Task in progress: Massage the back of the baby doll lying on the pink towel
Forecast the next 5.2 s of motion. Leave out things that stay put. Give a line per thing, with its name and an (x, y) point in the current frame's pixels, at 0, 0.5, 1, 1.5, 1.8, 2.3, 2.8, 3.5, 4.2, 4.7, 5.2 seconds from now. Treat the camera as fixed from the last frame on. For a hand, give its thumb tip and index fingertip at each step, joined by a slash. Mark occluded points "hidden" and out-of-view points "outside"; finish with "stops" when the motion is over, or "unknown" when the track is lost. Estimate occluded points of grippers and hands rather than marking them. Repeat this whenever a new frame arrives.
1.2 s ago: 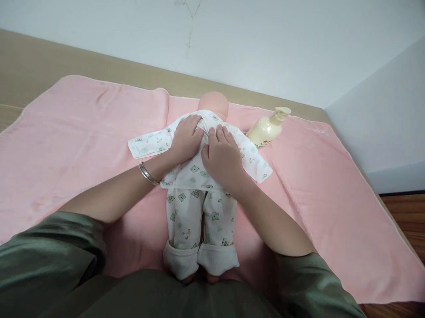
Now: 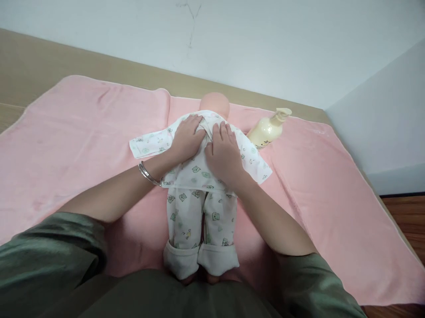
cream pump lotion bottle: (267, 131) (267, 131) (267, 131) (267, 131) (267, 131) (267, 131) (267, 131) (267, 131) (264, 139) (260, 136) (266, 132)
left hand: (201, 130)/(206, 117) (207, 138)/(210, 122) (203, 129)/(205, 118) (201, 130)/(207, 120) (200, 130)/(206, 121) (201, 130)/(206, 119) (201, 130)/(205, 119) (248, 93)/(255, 95) (251, 107)/(256, 119) (177, 54)/(221, 54) (173, 46)/(217, 43)
right hand: (211, 142)/(214, 123) (218, 132)/(218, 117) (214, 135)/(213, 119) (212, 137)/(209, 118) (212, 137)/(209, 121) (212, 133)/(211, 114) (215, 129)/(219, 108) (277, 100)/(283, 79) (269, 96)/(259, 114) (264, 107)/(259, 107) (272, 115)/(276, 101)

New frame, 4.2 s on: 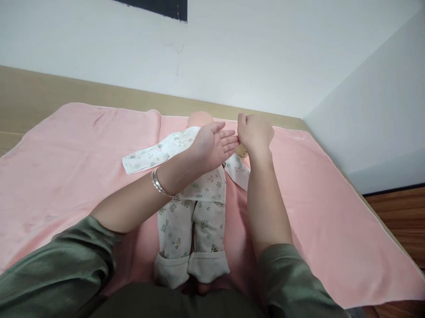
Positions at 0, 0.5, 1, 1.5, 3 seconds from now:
cream pump lotion bottle: (242, 148) (240, 146) (245, 142) (245, 142) (234, 141)
left hand: (225, 123)/(234, 132) (158, 88)/(194, 85) (153, 84)/(189, 79) (151, 86)/(187, 80) unknown
right hand: (242, 113)/(238, 127) (240, 122)/(237, 121) (248, 128)/(251, 116) (247, 135)/(251, 133) (177, 133)/(186, 85)

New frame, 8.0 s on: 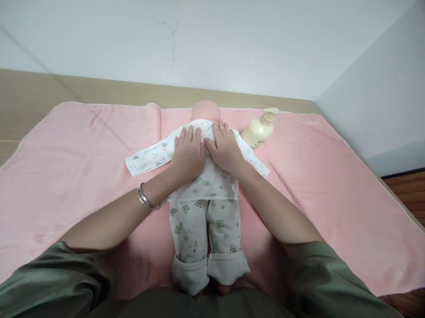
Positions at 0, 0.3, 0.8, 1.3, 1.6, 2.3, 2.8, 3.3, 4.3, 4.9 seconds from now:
left hand: (201, 142)/(198, 129) (198, 135)/(198, 125) (199, 138)/(199, 127) (204, 145)/(206, 135) (200, 137)/(198, 126) (202, 141)/(202, 129) (201, 140)/(200, 129) (192, 136)/(197, 125) (196, 137)/(197, 126) (201, 143)/(206, 131)
right hand: (207, 138)/(214, 122) (204, 150)/(211, 133) (207, 141)/(212, 138) (211, 134)/(214, 128) (205, 145)/(206, 147) (209, 137)/(213, 125) (207, 139)/(211, 125) (202, 154)/(207, 137) (206, 137)/(211, 122) (207, 139)/(209, 129)

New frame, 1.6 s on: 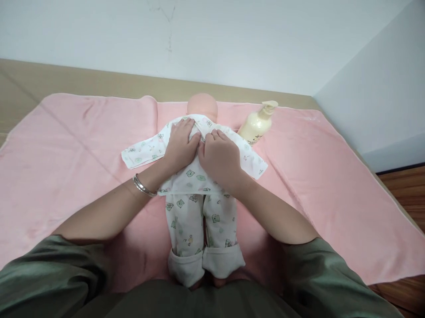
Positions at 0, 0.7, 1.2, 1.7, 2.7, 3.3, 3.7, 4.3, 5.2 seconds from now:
left hand: (197, 131)/(195, 120) (199, 135)/(199, 123) (198, 134)/(197, 123) (188, 130)/(194, 119) (193, 131)/(194, 120) (198, 137)/(203, 125) (194, 132)/(198, 124) (193, 131)/(193, 119) (195, 130)/(200, 120)
right hand: (201, 139)/(204, 141) (206, 131)/(211, 119) (204, 133)/(208, 119) (199, 148)/(204, 131) (204, 131)/(208, 116) (204, 133)/(206, 123) (204, 134)/(203, 132) (201, 139)/(204, 128) (199, 139)/(200, 130)

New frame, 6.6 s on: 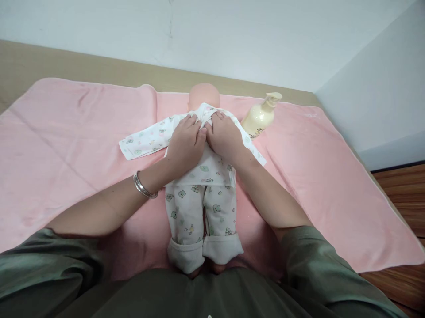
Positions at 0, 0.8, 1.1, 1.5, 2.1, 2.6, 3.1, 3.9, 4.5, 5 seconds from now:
left hand: (204, 128)/(207, 128) (202, 132)/(208, 133) (195, 124)/(200, 114) (195, 122)/(196, 113) (195, 125)/(201, 125) (196, 126)/(199, 126) (196, 122)/(195, 124) unknown
right hand: (209, 121)/(212, 117) (208, 121)/(210, 116) (205, 127)/(208, 130) (204, 126)/(208, 113) (204, 127)/(206, 116) (204, 126)/(208, 111) (209, 132)/(204, 119) (204, 131)/(204, 125) (211, 142)/(206, 140) (211, 131)/(209, 137)

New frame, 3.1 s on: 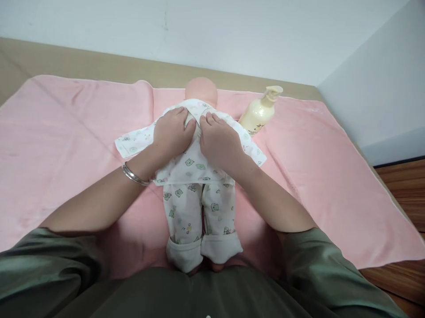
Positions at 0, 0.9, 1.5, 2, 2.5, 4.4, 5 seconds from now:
right hand: (207, 129)/(201, 116) (202, 128)/(201, 121) (209, 139)/(204, 138) (209, 128)/(207, 134) (211, 120)/(205, 121) (214, 112)/(202, 90) (249, 75)/(249, 55)

